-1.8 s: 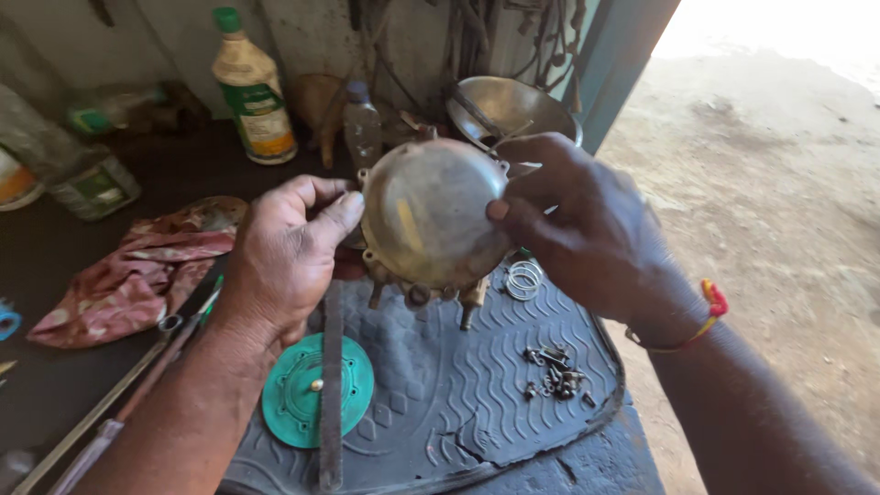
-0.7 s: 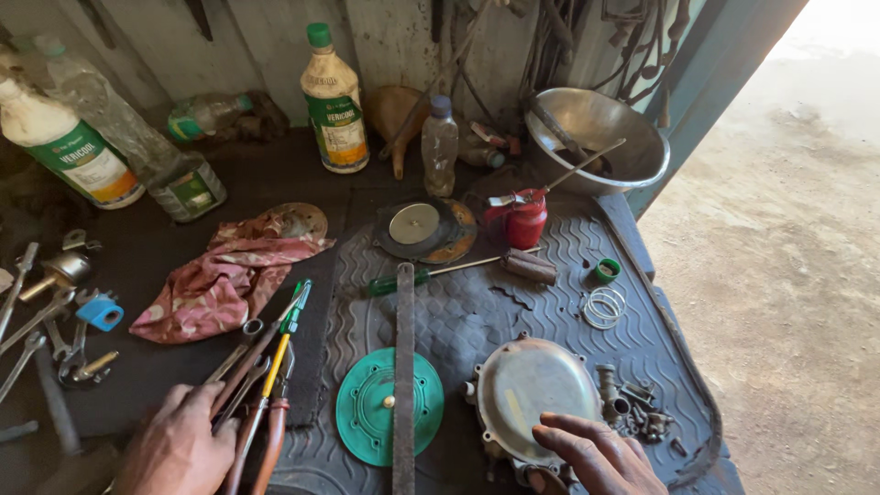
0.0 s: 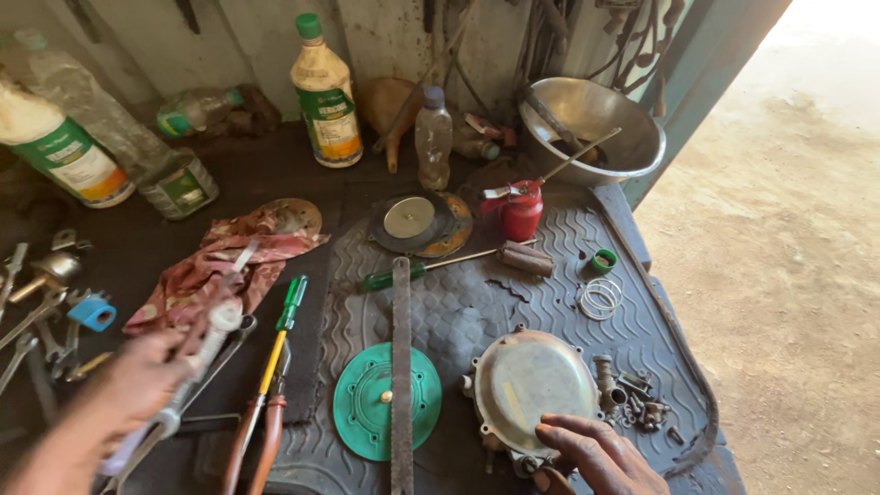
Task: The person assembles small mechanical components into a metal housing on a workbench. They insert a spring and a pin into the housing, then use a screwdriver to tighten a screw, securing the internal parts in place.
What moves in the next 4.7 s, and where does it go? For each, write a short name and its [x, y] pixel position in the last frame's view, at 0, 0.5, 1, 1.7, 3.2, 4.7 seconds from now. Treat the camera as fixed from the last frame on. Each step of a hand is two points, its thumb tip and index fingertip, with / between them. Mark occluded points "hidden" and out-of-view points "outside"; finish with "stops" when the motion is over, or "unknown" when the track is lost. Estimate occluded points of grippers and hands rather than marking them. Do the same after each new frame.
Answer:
purple-handled screwdriver: [190, 371] [223, 329] [195, 348] stops
long steel wrench: [186, 385] [225, 341] [194, 378] stops
small hex key: [209, 418] [201, 416] [194, 414] [526, 320] [531, 315] [527, 256]
left hand: [192, 362]/[197, 350] [222, 405]/[225, 376] [191, 406]/[185, 390] [515, 296]/[513, 297] [528, 321]/[526, 311] [504, 338]/[498, 305]
right hand: [538, 465]/[538, 422] [538, 463]/[538, 424] [595, 447]/[601, 408] [597, 477]/[613, 439] [584, 330]/[564, 303] [532, 279]/[557, 276]

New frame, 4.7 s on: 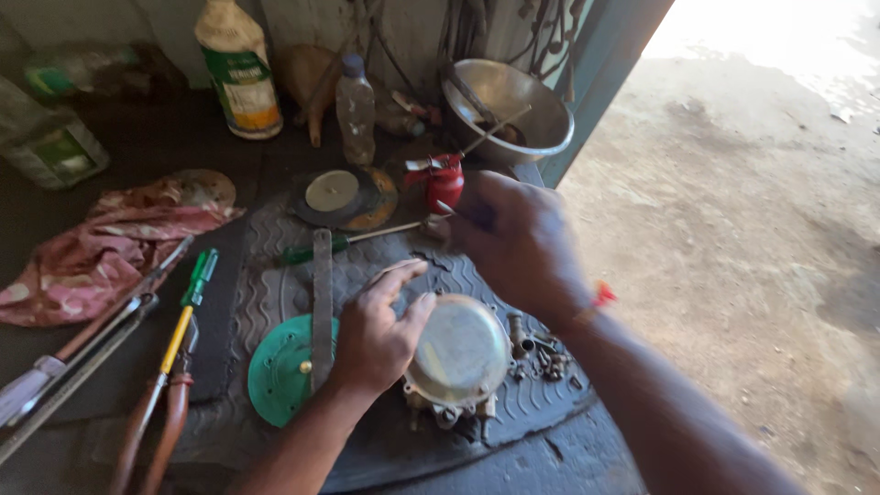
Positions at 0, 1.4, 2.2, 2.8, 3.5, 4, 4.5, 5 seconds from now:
round metal housing: [457, 351] [450, 349] [451, 349] [447, 345] [457, 345] [462, 351] [449, 290] [456, 345]
left hand: [426, 291]/[421, 262] [465, 423]/[461, 410] [475, 428]/[468, 409] [471, 408]/[453, 411] [468, 423]/[456, 402] [404, 350]/[389, 318] [360, 305]/[374, 286] [415, 381]/[383, 323]
right hand: [451, 232]/[474, 229] [477, 438]/[476, 414] [475, 426]/[513, 422] [503, 431]/[474, 424] [457, 416]/[475, 409] [553, 327]/[543, 314] [524, 328]/[533, 308] [531, 376]/[508, 311]

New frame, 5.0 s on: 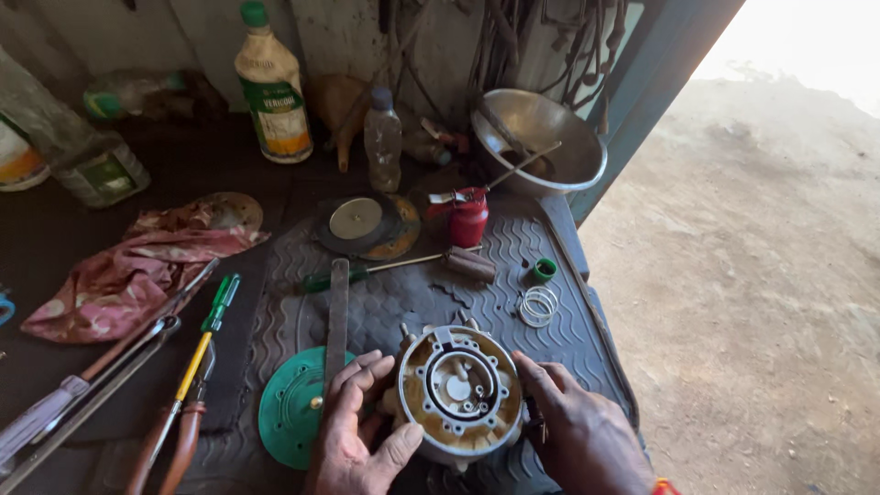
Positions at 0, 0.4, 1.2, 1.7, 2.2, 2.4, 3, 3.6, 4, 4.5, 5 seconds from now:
round metal housing: [459, 391] [456, 405] [463, 394] [463, 394] [463, 394] [463, 394] [458, 404] [455, 381] [454, 389] [492, 349] [492, 349]
flat steel ruler: [337, 330] [337, 330] [337, 330] [342, 375] [299, 294] [286, 324] [272, 330] stops
small metal lever: hidden hidden hidden [571, 386] [571, 386] [571, 386] [571, 386] [571, 386] [571, 386] [571, 386] [572, 367]
left hand: [416, 427]/[386, 362] [423, 445]/[391, 369] [247, 383]/[241, 370] [352, 442]/[310, 439] [265, 365]/[245, 377] [269, 366]/[243, 360] [430, 340]/[424, 330] [365, 393]/[353, 363] [400, 446]/[382, 415] [337, 428]/[331, 397] [401, 398]/[393, 374]
right hand: [540, 424]/[517, 353] [534, 385]/[522, 342] [506, 363]/[502, 340] [535, 468]/[549, 464] [547, 459]/[557, 456] [551, 466]/[565, 464] [499, 478]/[490, 444] [512, 412]/[526, 371] [502, 411]/[513, 371] [605, 384]/[603, 376] [559, 383]/[570, 388]

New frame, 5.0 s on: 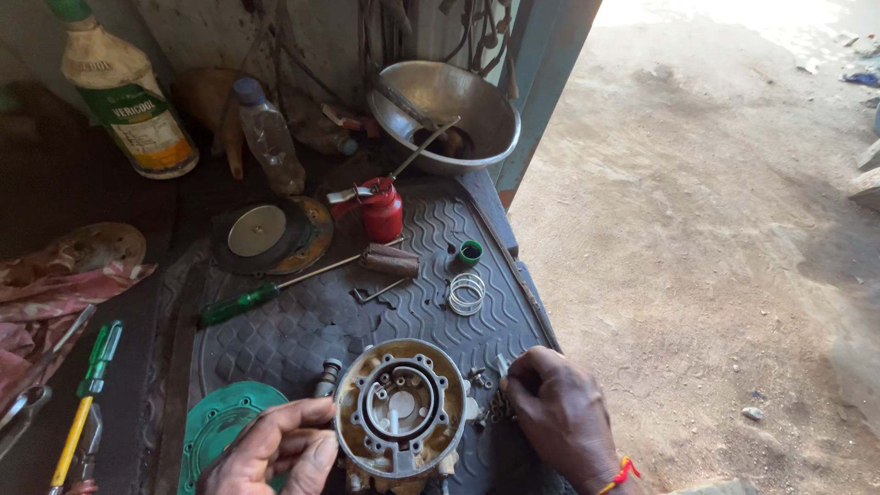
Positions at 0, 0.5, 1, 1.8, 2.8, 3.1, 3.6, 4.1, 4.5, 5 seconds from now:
small metal lever: [503, 368] [514, 345] [491, 351] [483, 371] [431, 350] [426, 339] [391, 278] [391, 270] [389, 271] [423, 282]
thin metal pin: hidden hidden hidden hidden [442, 364] [460, 308] [484, 233] [471, 252] [458, 270] [438, 298]
left hand: [329, 428]/[321, 400] [496, 395]/[495, 325] [482, 400]/[473, 335] [455, 396]/[459, 370] [403, 346]/[423, 340] [420, 351]/[429, 331] [397, 305]/[395, 290] [400, 296]/[401, 293] [396, 298]/[405, 296] [419, 309]/[424, 305]
right hand: [502, 376]/[515, 378] [538, 358]/[523, 351] [506, 374]/[491, 374] [479, 405]/[474, 407] [452, 375]/[458, 374] [445, 364]/[448, 361] [496, 231]/[493, 233] [475, 240]/[483, 237] [486, 228]/[484, 228] [451, 299]/[460, 295]

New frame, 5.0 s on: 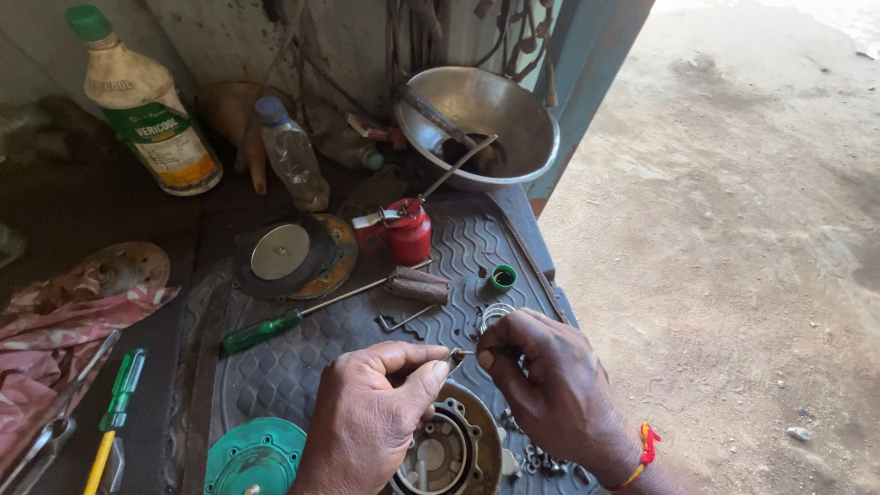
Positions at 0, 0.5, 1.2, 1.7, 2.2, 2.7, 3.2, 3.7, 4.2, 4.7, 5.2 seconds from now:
small metal lever: [454, 359] [457, 364] [450, 349] [461, 357] [464, 365] [466, 366] [484, 406] [478, 409] [475, 391] [448, 356] [436, 356]
thin metal pin: [467, 353] [476, 351] [464, 361] [465, 359] [466, 367] [466, 367] [484, 409] [477, 409] [472, 392] [446, 352] [431, 353]
left hand: [446, 366]/[451, 357] [449, 368]/[451, 357] [432, 357]/[447, 349] [453, 372]/[461, 359] [455, 383]/[458, 361] [455, 382]/[462, 374] [469, 405]/[475, 412] [461, 406]/[466, 410] [459, 385]/[464, 394] [443, 353]/[441, 348] [426, 349]/[427, 352]
right hand: [482, 356]/[491, 351] [497, 364]/[499, 362] [477, 368]/[499, 373] [483, 363]/[479, 376] [479, 380]/[490, 383] [479, 380]/[486, 386] [470, 438]/[470, 381] [469, 439]/[478, 388] [458, 431]/[464, 371] [556, 305]/[523, 278] [530, 299]/[498, 279]

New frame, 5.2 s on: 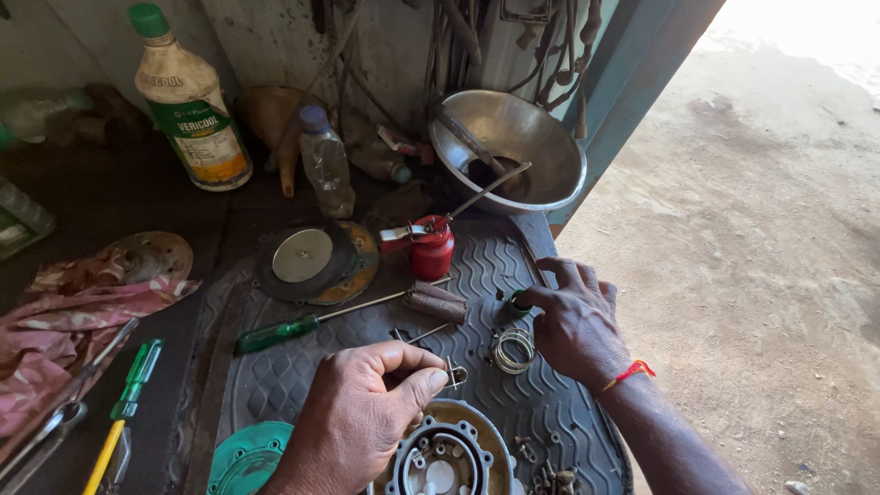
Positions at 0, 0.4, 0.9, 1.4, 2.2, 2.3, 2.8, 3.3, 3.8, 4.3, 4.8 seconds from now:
small metal lever: [454, 375] [456, 373] [468, 369] [464, 367] [485, 397] [485, 396] [485, 412] [506, 423] outside outside [441, 470]
thin metal pin: [450, 373] [452, 369] [464, 368] [461, 364] [482, 398] [480, 403] [484, 406] [502, 423] hidden hidden hidden
left hand: [445, 368]/[445, 371] [447, 368]/[445, 366] [458, 370]/[458, 357] [455, 369]/[455, 356] [471, 391]/[466, 392] [464, 386]/[459, 380] [468, 403]/[451, 378] [424, 377]/[423, 378] outside/[435, 494] [417, 480]/[416, 481] [423, 438]/[422, 446]
right hand: [545, 325]/[513, 302] [554, 314]/[523, 297] [518, 380]/[469, 357] [513, 406]/[472, 377] [471, 430]/[481, 380] [475, 433]/[484, 384] [475, 439]/[485, 387] [488, 449]/[498, 404] outside/[442, 484] outside/[423, 482] outside/[462, 445]

